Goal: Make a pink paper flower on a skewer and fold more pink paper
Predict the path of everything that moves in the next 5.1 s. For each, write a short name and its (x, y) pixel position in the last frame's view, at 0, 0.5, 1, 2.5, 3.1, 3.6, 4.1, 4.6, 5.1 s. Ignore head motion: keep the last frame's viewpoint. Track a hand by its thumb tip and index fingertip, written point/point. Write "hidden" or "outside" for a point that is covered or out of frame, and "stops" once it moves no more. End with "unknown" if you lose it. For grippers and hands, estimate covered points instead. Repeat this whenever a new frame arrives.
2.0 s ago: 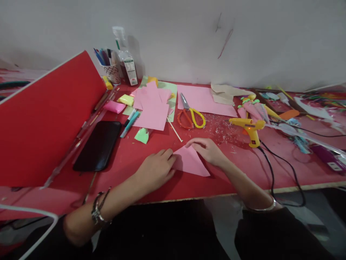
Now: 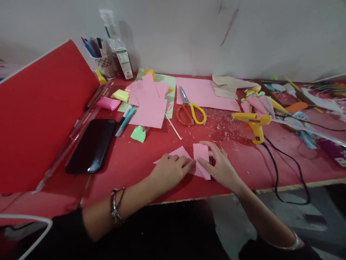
pink paper square being folded: (182, 156) (181, 155) (182, 156) (187, 158) (171, 173) (171, 169) (169, 158) stops
pink paper strip: (202, 159) (204, 159) (216, 156) (165, 87) stops
left hand: (182, 167)/(191, 161) (183, 168)/(192, 162) (183, 168)/(192, 162) (176, 166)/(181, 139) (165, 164)/(166, 170) (152, 173)/(162, 173) (156, 166)/(157, 169) (154, 162)/(147, 169) (153, 162)/(149, 163)
right hand: (198, 158)/(197, 146) (207, 164)/(201, 153) (218, 159)/(213, 151) (183, 90)/(178, 76) (193, 169)/(182, 171) (185, 175)/(183, 177) (182, 165)/(182, 170) (180, 158)/(189, 167) (180, 156)/(187, 165)

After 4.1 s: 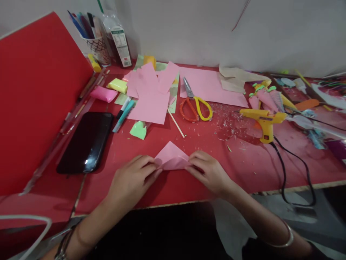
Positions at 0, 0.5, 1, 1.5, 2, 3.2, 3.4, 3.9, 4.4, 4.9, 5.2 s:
left hand: (159, 167)/(159, 169) (156, 161)/(148, 168) (155, 161)/(151, 162) (149, 165)/(162, 157) (148, 168)/(164, 154) (146, 168)/(160, 148) (150, 168)/(160, 155) (162, 170)/(166, 148) (156, 148)/(162, 148) (173, 157)/(164, 169) (165, 156)/(155, 171)
right hand: (186, 165)/(186, 170) (184, 157)/(194, 167) (184, 155)/(191, 165) (184, 155)/(187, 160) (167, 172)/(150, 169) (210, 172)/(198, 166) (195, 172)/(190, 156) (190, 158)/(184, 141) (193, 146)/(185, 138) (182, 153)/(181, 160) (200, 143)/(199, 152)

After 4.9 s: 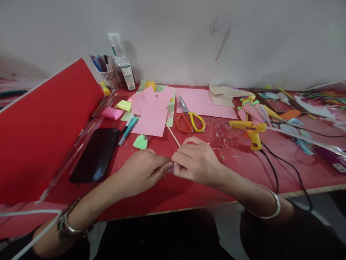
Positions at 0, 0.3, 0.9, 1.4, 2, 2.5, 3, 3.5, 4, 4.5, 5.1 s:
pink paper square being folded: (171, 167) (174, 164) (173, 162) (170, 169) (167, 143) (169, 148) (168, 158) (167, 147) (171, 146) (171, 145) (169, 149)
left hand: (170, 163)/(163, 175) (163, 163)/(155, 177) (163, 159)/(165, 161) (161, 154)/(156, 164) (163, 148)/(171, 131) (162, 136)/(164, 147) (164, 148)/(167, 155) (167, 152)/(168, 144) (156, 149)/(166, 141) (164, 147)/(168, 145) (148, 136)/(146, 145)
right hand: (176, 159)/(177, 166) (192, 151)/(192, 159) (179, 161)/(183, 164) (176, 159)/(183, 168) (179, 138)/(186, 150) (171, 150)/(168, 139) (188, 145)/(172, 144) (178, 153)/(173, 155) (176, 154)/(169, 143) (177, 147)/(176, 151) (179, 143)/(183, 152)

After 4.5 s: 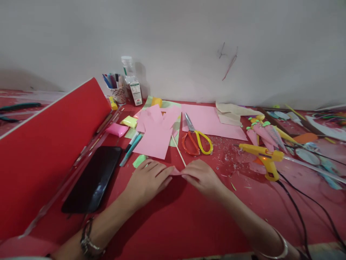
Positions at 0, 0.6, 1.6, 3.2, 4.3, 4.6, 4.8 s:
pink paper square being folded: (176, 172) (174, 178) (175, 189) (167, 166) (175, 162) (176, 164) (175, 166)
left hand: (168, 174)/(173, 171) (152, 162)/(149, 171) (172, 178)/(163, 194) unknown
right hand: (183, 175)/(181, 178) (186, 171)/(189, 182) (185, 176)/(185, 184) (182, 174)/(175, 161) (178, 173)/(177, 180) stops

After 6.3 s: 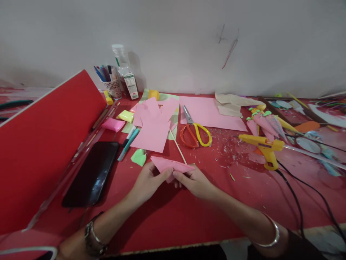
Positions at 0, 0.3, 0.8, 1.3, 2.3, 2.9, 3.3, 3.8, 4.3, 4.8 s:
pink paper square being folded: (172, 168) (172, 173) (171, 167) (172, 164) (177, 175) (178, 170) (177, 169) (175, 165) (175, 167) (176, 164)
left hand: (173, 167)/(172, 177) (174, 166)/(176, 184) (176, 172)/(175, 185) (167, 162)/(156, 178) (171, 171)/(162, 188) (174, 170)/(166, 188) (171, 168)/(166, 190) (170, 167)/(168, 193) (172, 176)/(172, 199) (176, 172)/(174, 194)
right hand: (172, 174)/(170, 186) (172, 172)/(174, 188) (178, 162)/(180, 183) (174, 185)/(172, 155) (176, 175)/(173, 177) (176, 168)/(178, 153) (178, 164)/(188, 173) (178, 173)/(174, 175) (174, 169)/(184, 174) (176, 169)/(186, 172)

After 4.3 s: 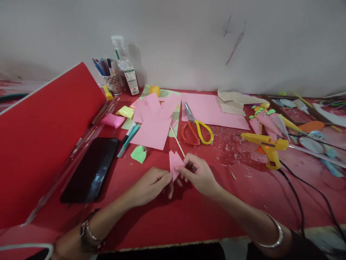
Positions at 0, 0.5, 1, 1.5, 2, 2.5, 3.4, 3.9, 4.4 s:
pink paper square being folded: (176, 165) (177, 162) (179, 164) (177, 164) (180, 160) (176, 164) (174, 168) (182, 143) hidden
left hand: (173, 173)/(172, 197) (177, 170)/(175, 192) (179, 174)/(172, 199) (178, 173)/(172, 189) (174, 169)/(176, 184) (176, 172)/(167, 189) (178, 175)/(168, 188) (173, 169)/(170, 182) (171, 171)/(166, 179)
right hand: (175, 167)/(185, 172) (177, 166)/(187, 170) (173, 169)/(178, 178) (174, 167)/(184, 183) (180, 162)/(186, 177) (174, 169)/(185, 183) (172, 170)/(183, 181) (187, 145)/(190, 148) (161, 143)/(156, 141)

